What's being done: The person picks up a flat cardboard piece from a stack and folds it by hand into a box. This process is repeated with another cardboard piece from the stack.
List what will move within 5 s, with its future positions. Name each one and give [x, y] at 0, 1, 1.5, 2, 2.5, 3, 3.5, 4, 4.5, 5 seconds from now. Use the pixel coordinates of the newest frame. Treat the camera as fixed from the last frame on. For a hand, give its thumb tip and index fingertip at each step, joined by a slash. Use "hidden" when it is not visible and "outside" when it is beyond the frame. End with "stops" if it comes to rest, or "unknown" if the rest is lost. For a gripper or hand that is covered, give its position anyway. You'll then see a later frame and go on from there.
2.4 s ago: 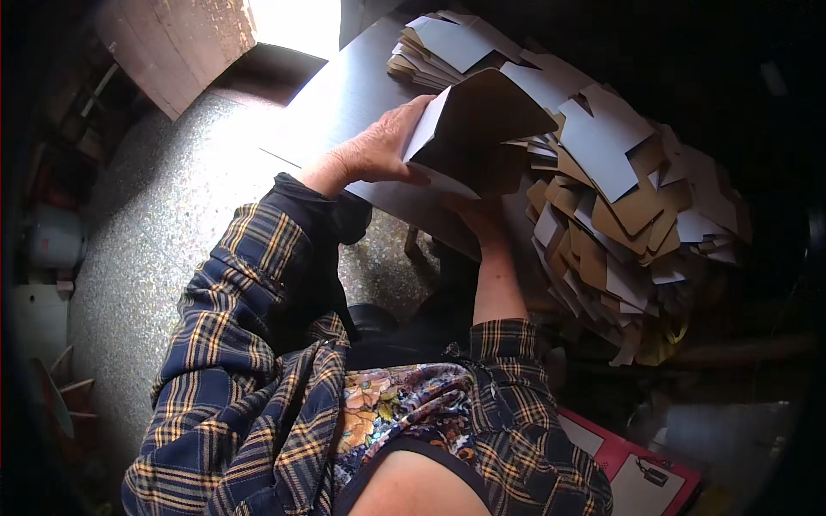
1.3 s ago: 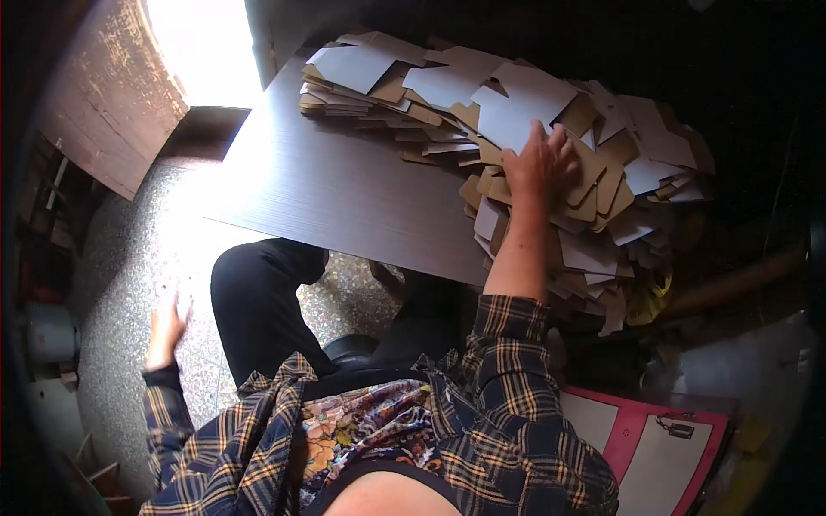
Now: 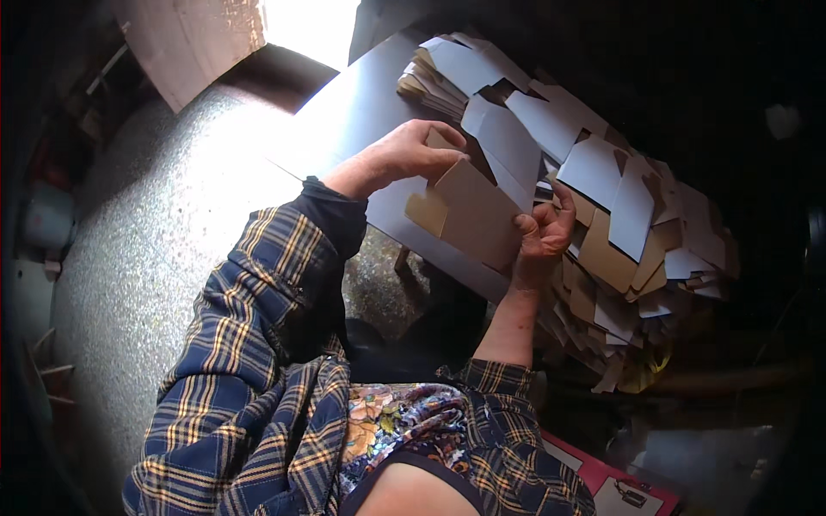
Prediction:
white and brown folding cardboard box: [485, 187] [470, 181] [473, 177] [456, 156] [427, 206] [450, 207] [451, 201] [437, 215] [432, 205] [428, 203]
left hand: [467, 159]/[463, 147] [468, 174]/[484, 155] [463, 186]/[474, 164] [435, 150]/[438, 133] [441, 165]/[452, 131] [449, 152]/[465, 132] [446, 196]/[471, 157] [434, 197]/[446, 150] [448, 169]/[460, 141] [449, 162]/[456, 145]
right hand: [519, 214]/[553, 186] [501, 188]/[501, 202] [502, 190]/[494, 202] [462, 175]/[486, 136] [429, 176]/[423, 142] [465, 236]/[487, 234] [479, 222]/[491, 217] [458, 233]/[477, 231] [445, 239]/[455, 227] [436, 241]/[428, 211]

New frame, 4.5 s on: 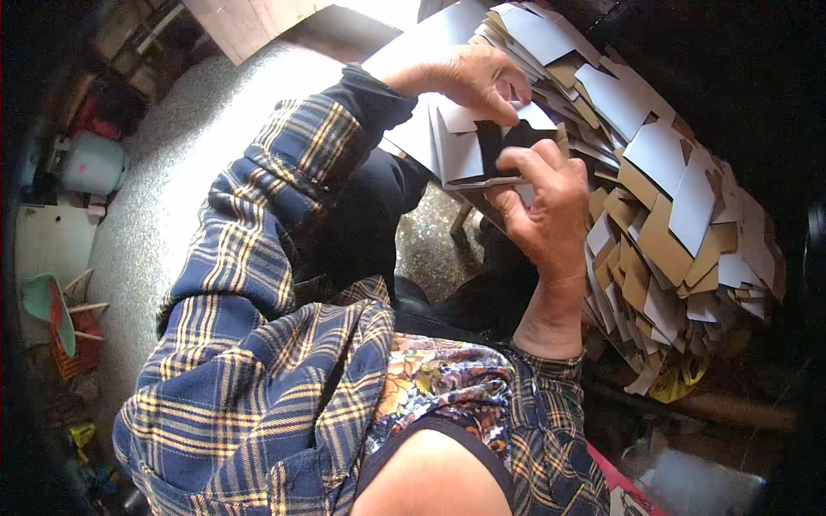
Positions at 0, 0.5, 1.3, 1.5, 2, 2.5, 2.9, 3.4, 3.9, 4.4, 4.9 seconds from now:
white and brown folding cardboard box: [490, 150] [490, 150] [502, 153] [499, 151] [507, 150] [504, 155] [517, 153] [516, 155] [510, 152] [507, 154] [506, 159]
left hand: [509, 124]/[523, 100] [510, 118]/[518, 104] [530, 145]/[551, 100] [526, 161]/[549, 106] [522, 159]/[560, 149] [517, 157]/[559, 116] [495, 145]/[519, 115] [493, 181]/[482, 162] [494, 184]/[468, 153] stops
right hand: [501, 192]/[512, 179] [491, 193]/[485, 160] [506, 178]/[511, 157] [511, 174]/[521, 152] [528, 168]/[539, 149] [526, 166]/[530, 163] [548, 166]/[556, 153] [539, 162]/[545, 153] [566, 193]/[573, 162] [533, 188]/[538, 158] [523, 197]/[530, 189]

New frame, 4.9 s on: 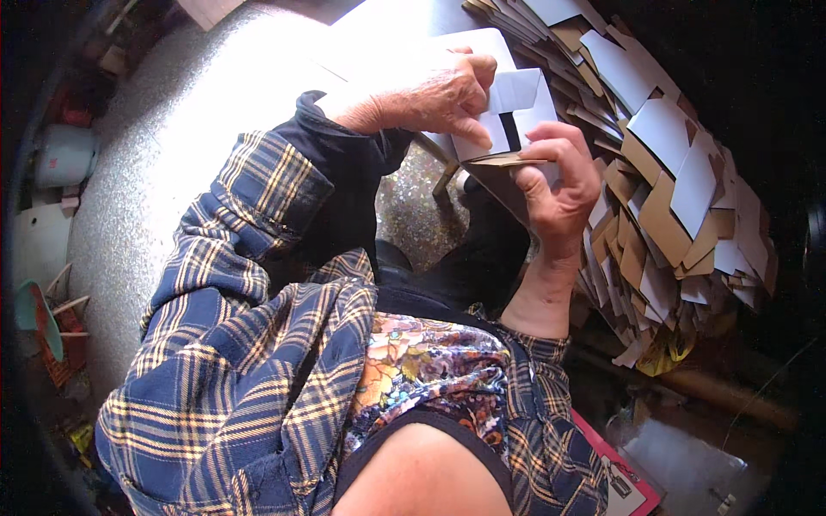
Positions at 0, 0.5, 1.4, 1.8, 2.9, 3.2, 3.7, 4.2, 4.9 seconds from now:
white and brown folding cardboard box: [503, 121] [504, 116] [505, 113] [498, 108] [500, 101] [504, 97] [518, 92] [564, 78] [521, 56]
left hand: [488, 146]/[454, 109] [483, 137]/[454, 110] [478, 130]/[497, 75] [477, 127]/[495, 68] [491, 161]/[501, 59] [496, 152]/[505, 66] [489, 124]/[521, 39] [501, 130]/[567, 107] [498, 25]/[487, 9]
right hand: [522, 164]/[531, 156] [506, 124]/[534, 105] [508, 124]/[555, 93] [504, 120]/[519, 97] [506, 109]/[515, 100] [508, 102]/[516, 96] [557, 125]/[575, 110] [563, 126]/[568, 98] [456, 89]/[476, 67]

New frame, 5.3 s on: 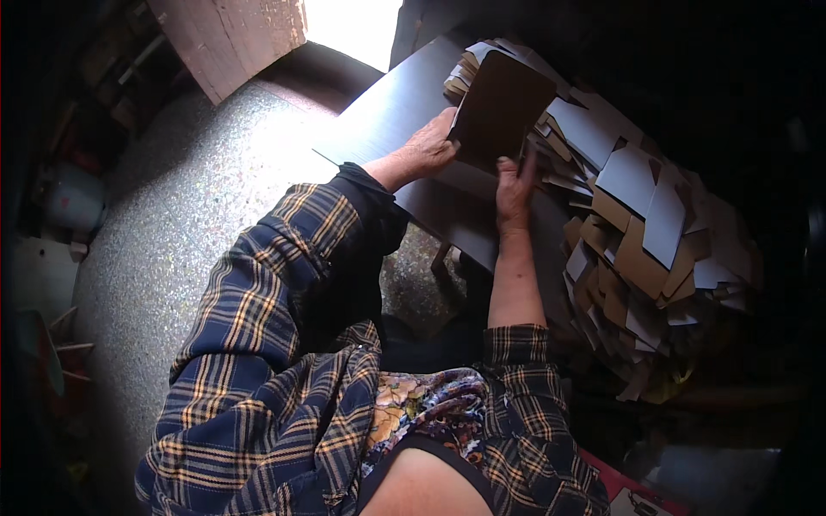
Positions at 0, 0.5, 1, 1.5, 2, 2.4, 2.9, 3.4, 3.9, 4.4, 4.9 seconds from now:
white and brown folding cardboard box: [484, 144] [486, 153] [488, 144] [475, 137] [479, 138] [474, 149] [474, 161] [472, 153] [474, 161] [462, 164] [462, 163]
left hand: [454, 139]/[460, 112] [459, 149]/[460, 130] [459, 141]/[454, 91] [445, 124]/[458, 82] [442, 129]/[452, 92] [440, 132]/[460, 100] [433, 149]/[462, 131] [454, 181]/[473, 115] [451, 139]/[447, 70] [464, 142]/[451, 81] [476, 170]/[465, 117]
right hand: [497, 158]/[526, 135] [508, 176]/[525, 146] [502, 157]/[537, 130] [490, 156]/[508, 125] [506, 149]/[522, 126] [506, 141]/[522, 118] [506, 173]/[510, 141] [508, 154]/[514, 123] [496, 162]/[531, 128] [473, 162]/[490, 124] [465, 161]/[483, 127]

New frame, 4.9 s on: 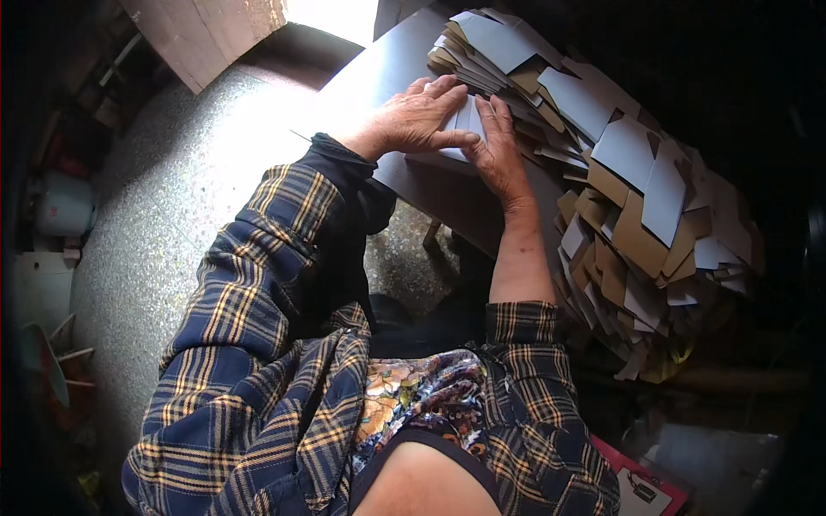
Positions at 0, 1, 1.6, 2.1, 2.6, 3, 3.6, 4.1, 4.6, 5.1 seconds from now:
white and brown folding cardboard box: [461, 135] [470, 135] [478, 142] [469, 137] [477, 138] [483, 139] [486, 139] [468, 146] [478, 141] [510, 132]
left hand: [476, 143]/[464, 88] [455, 100]/[460, 78] [475, 133]/[467, 70] [460, 114]/[446, 75] [488, 101]/[461, 88] [483, 120]/[472, 63] [470, 152]/[476, 67] [478, 132]/[460, 61] [476, 137]/[467, 62] [478, 161]/[497, 69]
right hand: [463, 133]/[483, 97] [506, 134]/[507, 124] [508, 143]/[496, 141] [497, 135]/[486, 137] [483, 171]/[544, 112] [503, 152]/[528, 122] [507, 138]/[550, 106] [499, 138]/[505, 135] [512, 135]/[515, 127] [573, 101]/[590, 84]

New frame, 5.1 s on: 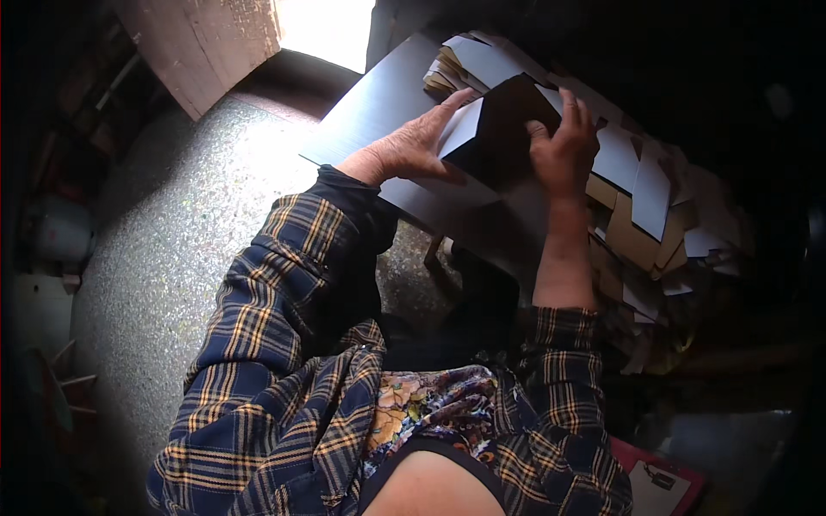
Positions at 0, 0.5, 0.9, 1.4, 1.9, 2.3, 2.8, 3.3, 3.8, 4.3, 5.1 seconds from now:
white and brown folding cardboard box: [490, 148] [474, 138] [475, 138] [480, 107] [477, 125] [463, 124] [316, 100] hidden hidden hidden hidden
flat white and brown cardboard piece: [626, 187] [626, 187] [626, 187] [626, 187] [626, 187] [626, 187] [626, 187] [626, 187] [633, 190] [647, 172] [570, 129]
left hand: [463, 180]/[473, 89] [449, 172]/[455, 84] [454, 179]/[461, 88] [458, 150]/[443, 66] [452, 152]/[442, 71] [451, 150]/[435, 65] [320, 133]/[269, 90] [262, 354]/[257, 333] [251, 249]/[243, 238] [503, 151]/[523, 103] [554, 122]/[536, 92]
right hand: [547, 112]/[562, 93] outside/[262, 491] unknown

